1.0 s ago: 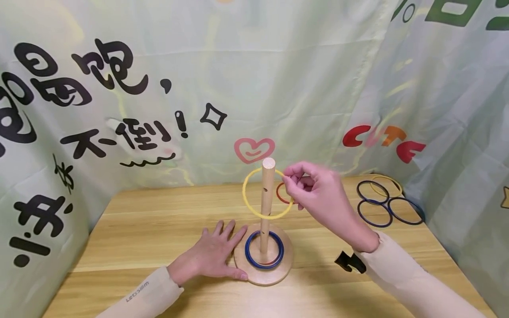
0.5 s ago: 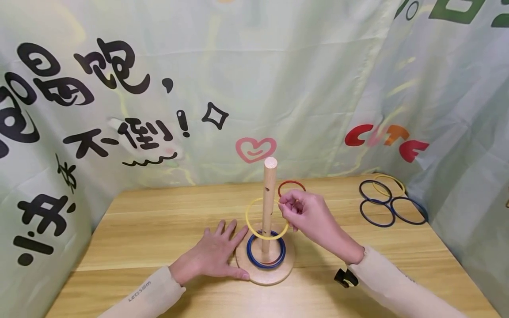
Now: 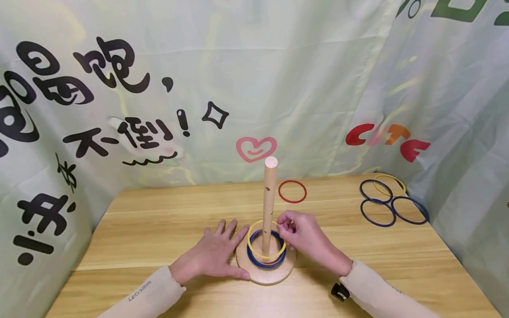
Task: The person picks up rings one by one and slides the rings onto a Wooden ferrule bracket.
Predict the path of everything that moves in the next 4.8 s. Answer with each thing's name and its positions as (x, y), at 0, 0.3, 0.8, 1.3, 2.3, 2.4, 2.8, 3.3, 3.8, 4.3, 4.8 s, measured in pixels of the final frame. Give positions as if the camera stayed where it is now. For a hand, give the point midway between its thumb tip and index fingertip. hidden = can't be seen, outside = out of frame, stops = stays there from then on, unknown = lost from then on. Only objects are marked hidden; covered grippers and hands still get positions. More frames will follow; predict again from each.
blue plastic ring: (376, 191) (376, 191) (376, 191) (376, 191) (376, 191) (376, 191) (376, 191) (376, 190) (373, 186) (354, 190) (345, 202)
right hand: (283, 229) (283, 235) (282, 236) (287, 234) (352, 203) (358, 200) (372, 197) (380, 202) (375, 198) (366, 198) (359, 201)

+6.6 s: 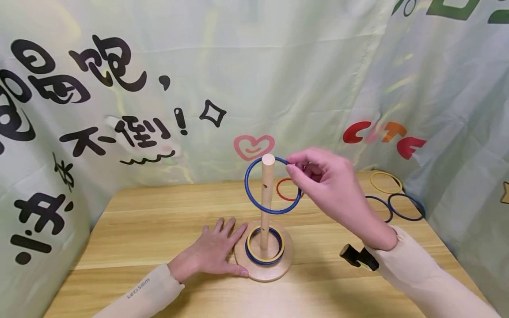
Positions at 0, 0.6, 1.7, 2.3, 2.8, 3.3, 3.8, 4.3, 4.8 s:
blue plastic ring: (274, 185) (265, 221) (264, 243) stops
yellow plastic ring: (387, 183) (387, 183) (387, 183) (387, 183) (387, 183) (387, 183) (387, 183) (378, 183) (361, 181)
right hand: (290, 169) (280, 208) (279, 231) (293, 224) (344, 203) (381, 191) (391, 193) (381, 195) (371, 188)

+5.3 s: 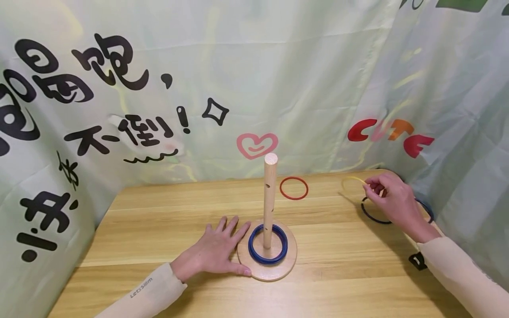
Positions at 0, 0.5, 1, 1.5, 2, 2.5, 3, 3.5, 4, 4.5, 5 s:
yellow plastic ring: (355, 188) (345, 203) (341, 189) (309, 172) (274, 190) (268, 220) (269, 238) stops
right hand: (371, 188) (360, 193) (353, 180) (324, 163) (294, 177) (286, 210) (286, 229) (285, 232) (293, 229) (345, 215) (374, 216)

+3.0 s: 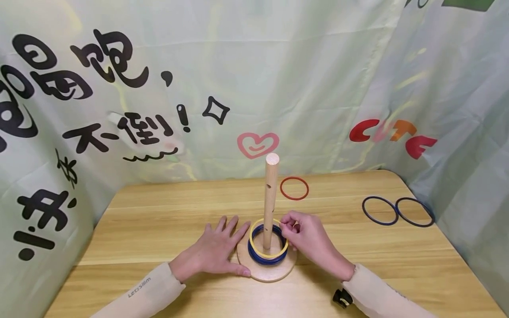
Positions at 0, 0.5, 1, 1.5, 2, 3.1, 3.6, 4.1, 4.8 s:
blue plastic ring: (380, 210) (380, 210) (380, 210) (380, 210) (380, 210) (360, 212) (338, 234) (323, 238) (304, 186)
right hand: (286, 230) (286, 232) (293, 230) (346, 216) (375, 217) (362, 222) (340, 232) (338, 224) (323, 171)

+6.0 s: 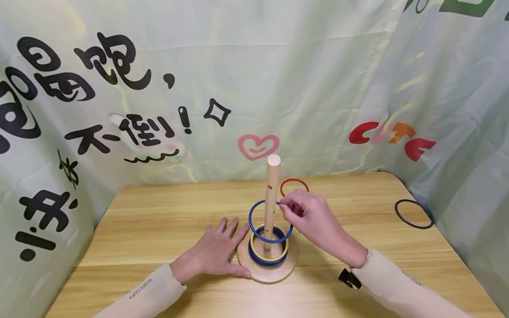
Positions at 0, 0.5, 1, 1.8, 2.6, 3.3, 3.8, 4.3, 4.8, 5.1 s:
blue plastic ring: (270, 221) (268, 237) (269, 242) stops
red plastic ring: (294, 190) (294, 190) (294, 190) (294, 190) (298, 196) (307, 211) (311, 228) (301, 241) (283, 214) (275, 182)
right hand: (286, 210) (282, 226) (284, 230) (301, 205) (301, 208) (315, 216) (320, 221) (310, 224) (303, 192) (299, 167)

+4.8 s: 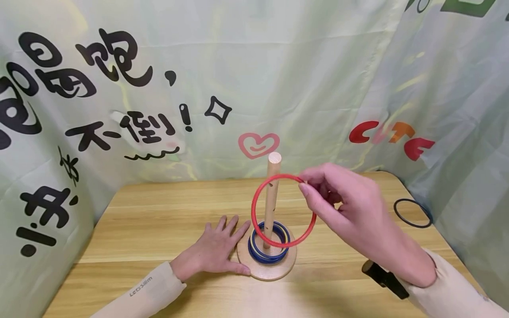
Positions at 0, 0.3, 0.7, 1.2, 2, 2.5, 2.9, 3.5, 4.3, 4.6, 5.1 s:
red plastic ring: (284, 210) (277, 180) (274, 180) (268, 212) (270, 238) stops
right hand: (304, 190) (300, 165) (296, 167) (284, 198) (282, 227) (285, 228) (288, 224) (314, 221) (378, 212) (395, 215) (412, 215)

